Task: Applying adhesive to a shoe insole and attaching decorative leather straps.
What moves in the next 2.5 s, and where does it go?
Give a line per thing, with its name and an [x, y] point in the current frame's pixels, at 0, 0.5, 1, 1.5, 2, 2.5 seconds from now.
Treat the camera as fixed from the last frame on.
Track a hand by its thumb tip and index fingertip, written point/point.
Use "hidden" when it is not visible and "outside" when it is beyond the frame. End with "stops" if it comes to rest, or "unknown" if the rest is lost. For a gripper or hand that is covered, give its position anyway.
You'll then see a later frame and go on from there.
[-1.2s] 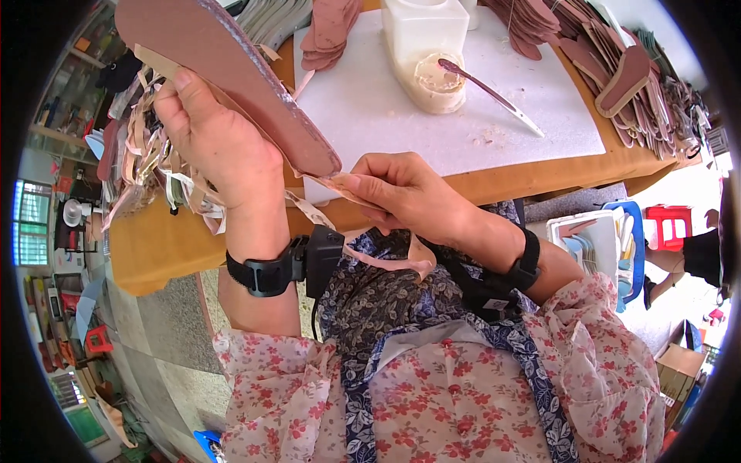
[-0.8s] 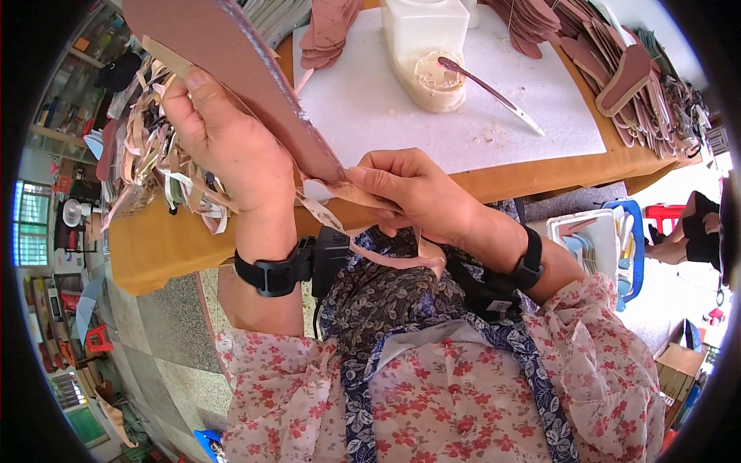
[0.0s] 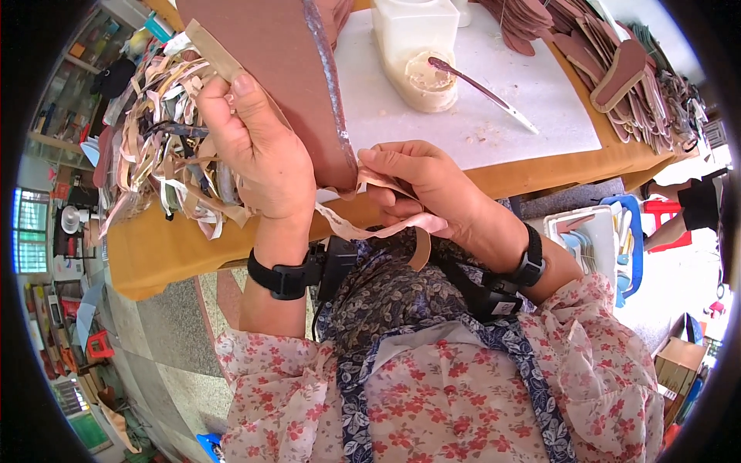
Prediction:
reddish-brown shoe insole: [281, 75] [305, 79] [312, 82] [325, 78] [325, 78] [285, 72]
long beige leather strap: [364, 181] [369, 174] [371, 165] [378, 161] [368, 162] [346, 134]
left hand: [237, 78]/[249, 71] [263, 72]/[279, 73] [308, 110]/[322, 90] [378, 161]/[348, 104] [353, 161]/[334, 100] [326, 138]/[301, 93]
right hand: [364, 149]/[361, 182] [375, 139]/[370, 168] [384, 139]/[372, 159] [384, 140]/[373, 157] [385, 149]/[372, 156] [406, 136]/[389, 132]

